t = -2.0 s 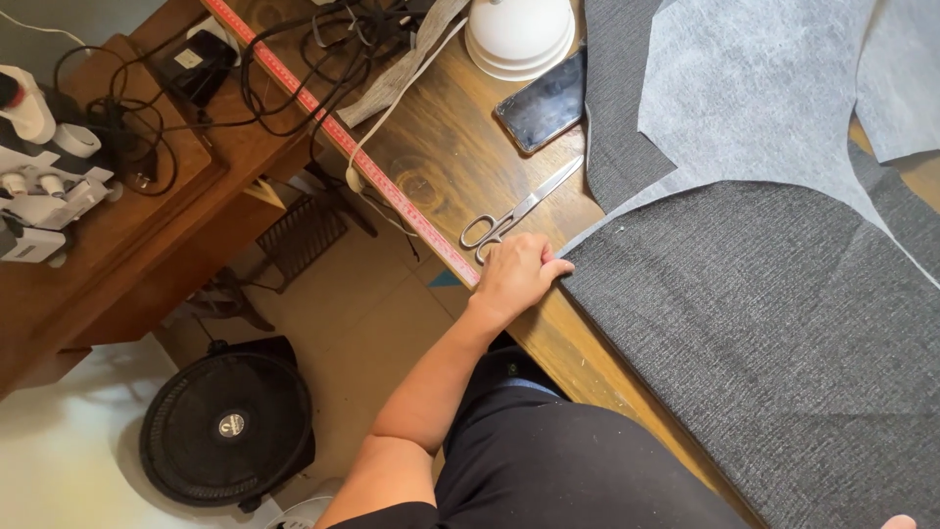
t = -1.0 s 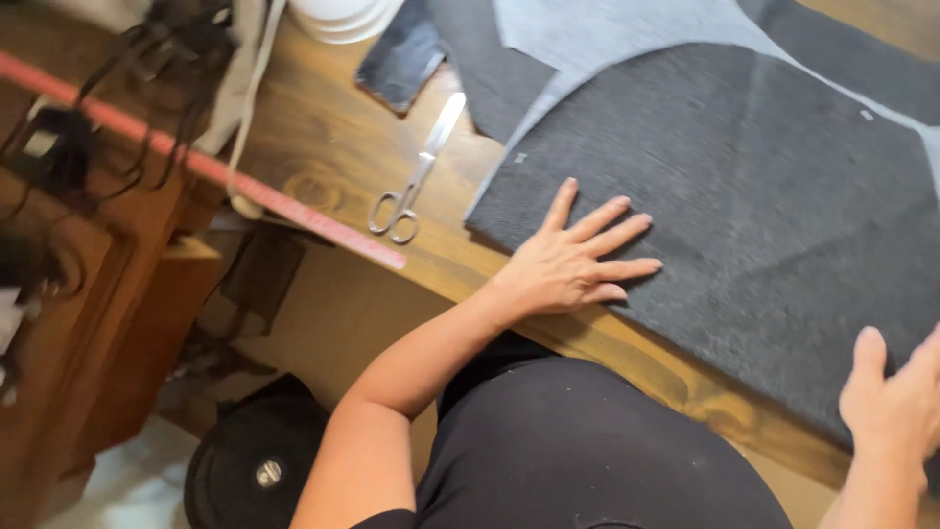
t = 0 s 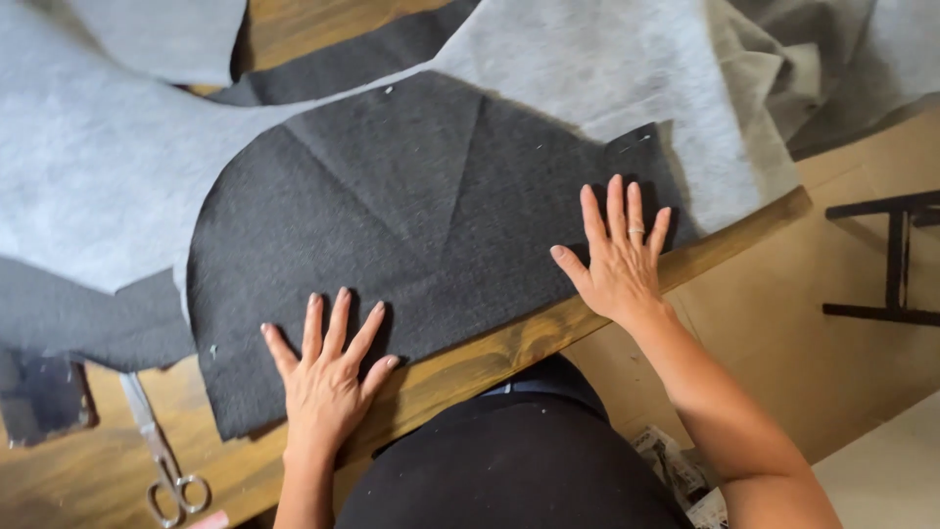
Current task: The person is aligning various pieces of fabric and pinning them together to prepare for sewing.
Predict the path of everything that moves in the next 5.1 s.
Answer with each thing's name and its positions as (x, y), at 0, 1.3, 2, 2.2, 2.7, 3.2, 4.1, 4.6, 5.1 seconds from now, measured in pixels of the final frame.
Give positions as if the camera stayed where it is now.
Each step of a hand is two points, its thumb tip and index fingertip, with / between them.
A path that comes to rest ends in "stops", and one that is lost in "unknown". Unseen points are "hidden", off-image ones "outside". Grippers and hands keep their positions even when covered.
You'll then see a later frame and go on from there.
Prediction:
sewing pin: hidden hidden hidden hidden hidden hidden outside outside (678, 218)
left hand: (396, 360)/(381, 308) (398, 361)/(382, 308) (397, 361)/(379, 305) (397, 361)/(378, 305) (395, 362)/(375, 305) (543, 283)/(547, 223) (560, 248)/(582, 236) (580, 282)/(612, 210) (595, 283)/(617, 241)
right hand: (558, 248)/(588, 187) (674, 213)/(690, 219) (413, 336)/(414, 248) (452, 312)/(464, 231) (577, 250)/(610, 183) (584, 250)/(609, 188) outside outside (695, 217)/(704, 218)

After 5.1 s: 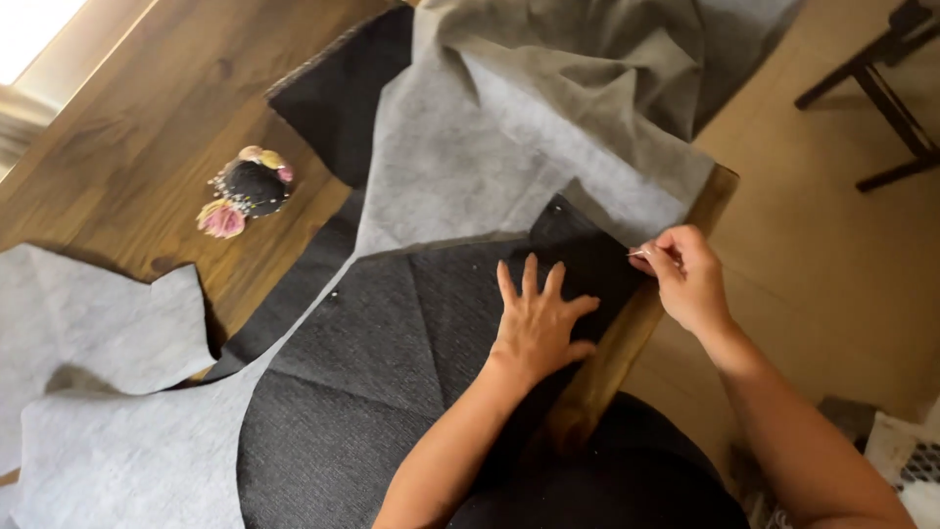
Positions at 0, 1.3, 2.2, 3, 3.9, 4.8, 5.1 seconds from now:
sewing pin: (637, 254) (646, 276) (641, 266) hidden hidden (650, 274) (650, 274)
sewing pin: hidden hidden hidden hidden (270, 207) (562, 196) (565, 205)
left hand: (598, 353)/(596, 305) (634, 318)/(643, 289) (639, 308)/(624, 261) (612, 288)/(586, 232) (534, 252)/(493, 200) (617, 290)/(593, 233) (621, 291)/(595, 235)
right hand: (650, 247)/(659, 243) (650, 285)/(657, 281) (636, 272)/(648, 259) (605, 261)/(604, 255) (275, 210)/(272, 197) (564, 177)/(579, 174) (566, 200)/(580, 196)

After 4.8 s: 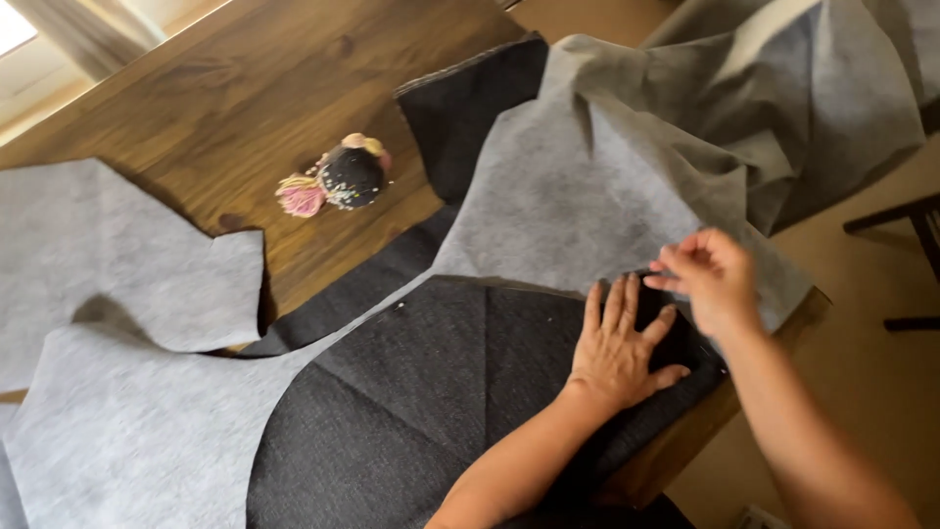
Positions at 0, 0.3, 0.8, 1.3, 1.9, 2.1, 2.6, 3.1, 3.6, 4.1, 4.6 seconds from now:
sewing pin: (654, 264) (646, 271) (643, 275) stops
left hand: (687, 375)/(672, 309) (691, 378)/(673, 311) (695, 376)/(658, 301) (693, 371)/(659, 304) (690, 372)/(662, 307) (691, 371)/(661, 307) (693, 370)/(656, 307) (692, 376)/(657, 302) (694, 379)/(657, 303) (694, 381)/(657, 305) (697, 396)/(650, 312)
right hand: (661, 246)/(679, 248) (648, 267)/(664, 267) (642, 268)/(647, 256) (637, 275)/(640, 263) (635, 281)/(638, 270) (640, 285)/(641, 278) (637, 259)/(637, 257) (633, 272)/(637, 268) (635, 269)/(637, 268) stops

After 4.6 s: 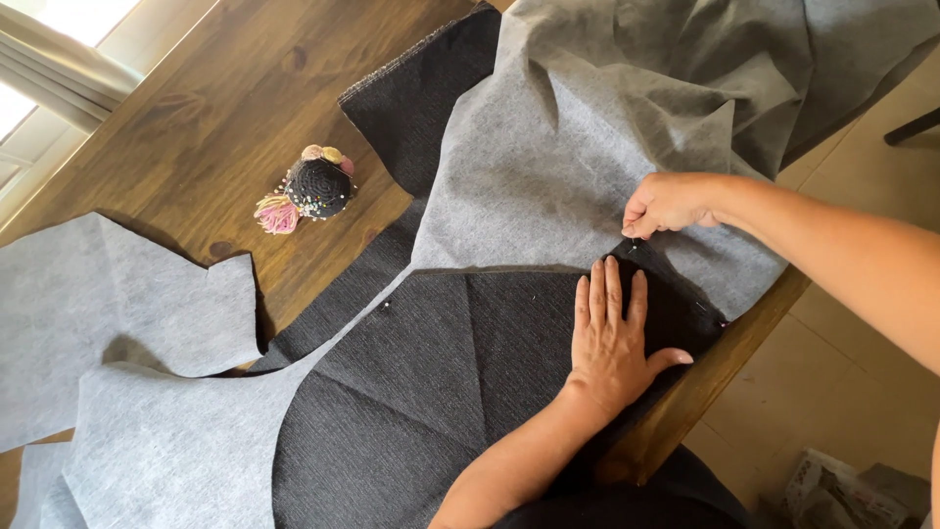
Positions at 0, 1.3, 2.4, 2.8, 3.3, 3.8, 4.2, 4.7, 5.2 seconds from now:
left hand: (693, 356)/(638, 275) (703, 360)/(646, 268) (700, 363)/(649, 271) (695, 363)/(646, 270) (686, 359)/(646, 272) (448, 380)/(408, 331) (440, 372)/(400, 334) (548, 503)/(499, 441) outside
right hand: (624, 233)/(631, 235) (621, 247)/(621, 240) (642, 259)/(640, 236) (633, 238)/(640, 230) (622, 240)/(633, 231) (576, 326)/(585, 287) (432, 385)/(413, 323) (429, 379)/(405, 324) (419, 396)/(410, 338)

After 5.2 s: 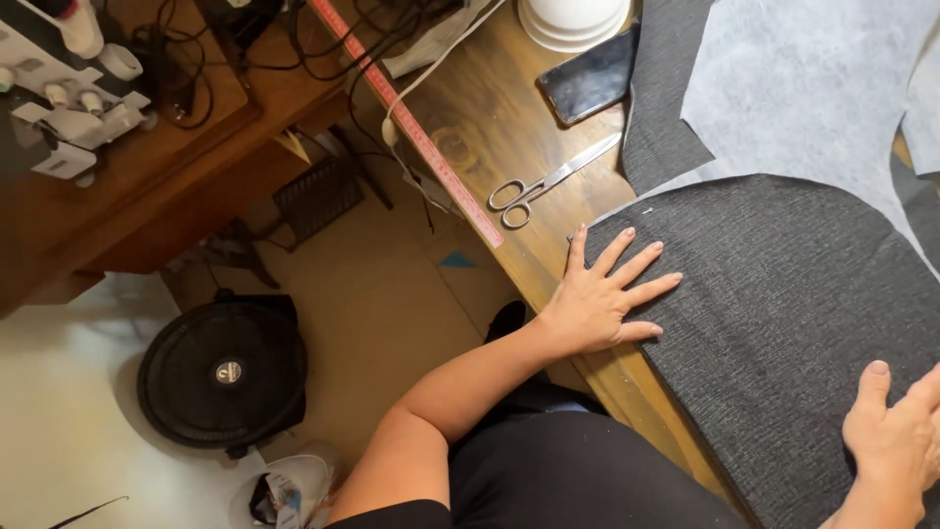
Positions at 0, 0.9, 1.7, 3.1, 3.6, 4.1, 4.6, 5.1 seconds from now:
left hand: (661, 334)/(680, 275) (744, 323)/(749, 239) (911, 369)/outside (919, 374)/outside (931, 379)/outside (916, 375)/outside (802, 264)/(828, 196) (784, 247)/(795, 186)
right hand: (880, 366)/outside (856, 303)/(914, 300) outside outside outside outside outside outside

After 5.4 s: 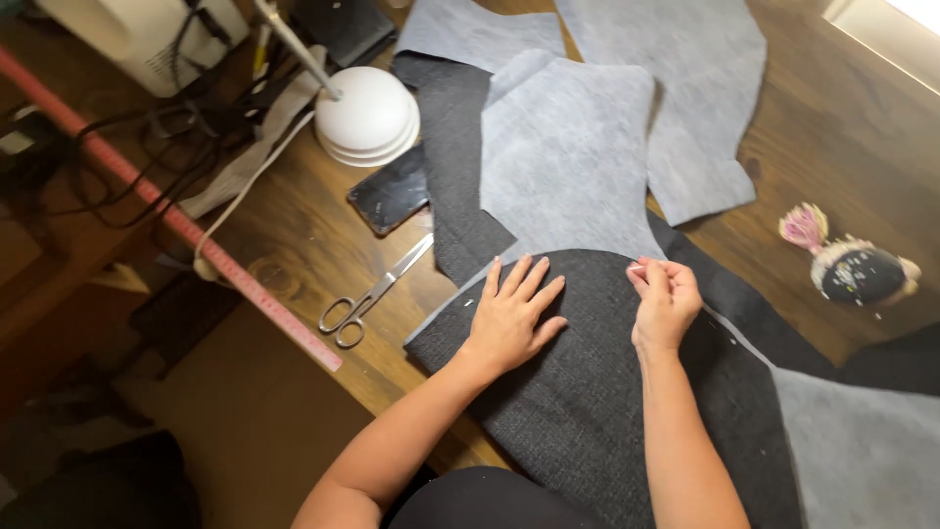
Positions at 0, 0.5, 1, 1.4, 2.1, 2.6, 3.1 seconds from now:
sewing pin: (634, 264) (575, 253) (577, 259) (573, 255) (566, 259) (553, 262) hidden
left hand: (565, 322)/(562, 281) (562, 322)/(557, 278) (565, 320)/(543, 268) (566, 319)/(538, 263) (578, 325)/(537, 263) (576, 332)/(535, 266) (554, 346)/(563, 273)
right hand: (652, 263)/(653, 265) (573, 251)/(573, 253) (585, 263)/(581, 258) (588, 256)/(586, 257) (569, 269)/(566, 262) (557, 267)/(557, 255) (561, 316)/(575, 267)

